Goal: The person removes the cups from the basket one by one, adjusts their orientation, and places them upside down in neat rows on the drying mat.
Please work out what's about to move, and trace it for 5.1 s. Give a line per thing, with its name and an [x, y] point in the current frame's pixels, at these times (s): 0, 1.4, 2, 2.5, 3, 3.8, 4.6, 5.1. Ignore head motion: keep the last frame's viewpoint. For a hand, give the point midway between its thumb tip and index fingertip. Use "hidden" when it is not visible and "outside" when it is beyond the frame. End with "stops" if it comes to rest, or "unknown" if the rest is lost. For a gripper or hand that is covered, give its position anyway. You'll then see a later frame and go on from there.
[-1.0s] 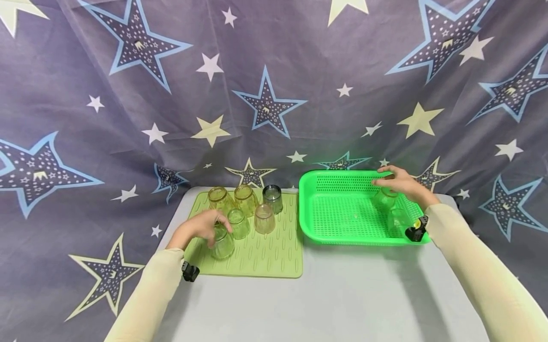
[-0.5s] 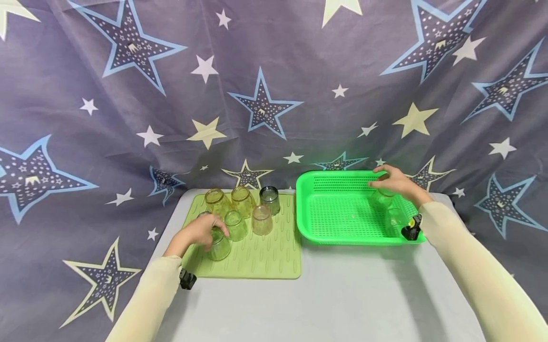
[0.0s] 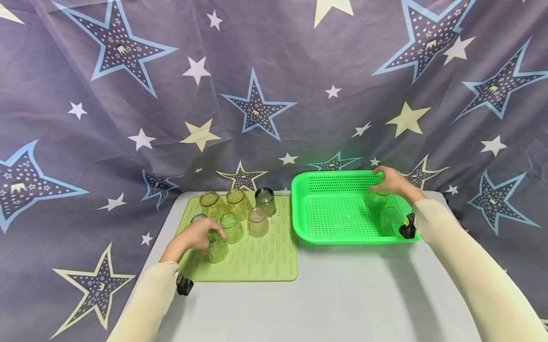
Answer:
amber glass cup: [376, 198] [374, 196] [370, 196] [362, 197] [357, 184] [332, 170] [308, 174] [290, 177]
left hand: [206, 243] [215, 238] [216, 229] [226, 218] [241, 209] [287, 177] [298, 170] [280, 173]
right hand: [363, 181] [374, 198] [369, 200] [357, 197] [349, 187] [323, 169] [300, 174] [312, 171]

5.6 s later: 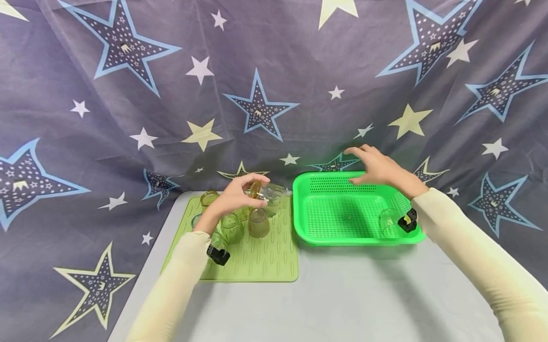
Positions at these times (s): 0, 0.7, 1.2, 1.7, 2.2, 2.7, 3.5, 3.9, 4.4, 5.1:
amber glass cup: [269, 195] [255, 219] [253, 226] [248, 236] [248, 243] [247, 247] stops
left hand: [261, 192] [250, 217] [248, 227] [242, 233] [242, 242] [241, 245] stops
right hand: [338, 167] [358, 186] [373, 199] [377, 208] [378, 213] [374, 215] [375, 220] stops

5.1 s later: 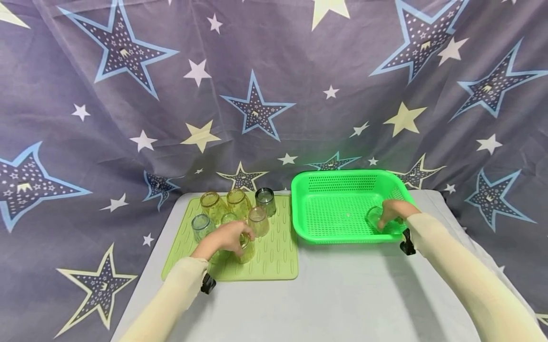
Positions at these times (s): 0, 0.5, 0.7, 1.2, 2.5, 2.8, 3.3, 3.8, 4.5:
green glass cup: [377, 219] [377, 218] [376, 215] [371, 209] [357, 166] [346, 165] [326, 176] [318, 180] [313, 182]
left hand: [242, 248] [240, 248] [241, 247] [246, 242] [278, 183] [286, 173] [297, 171] [302, 173] [298, 176]
right hand: [375, 220] [376, 215] [373, 213] [367, 200] [361, 161] [350, 161] [329, 169] [320, 173] [314, 176]

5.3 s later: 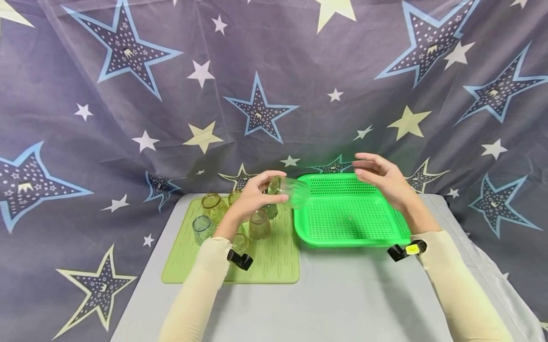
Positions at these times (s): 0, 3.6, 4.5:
green glass cup: [289, 192] [274, 243] [274, 242]
left hand: [279, 186] [268, 240] [269, 241]
right hand: [348, 164] [401, 210] [403, 210]

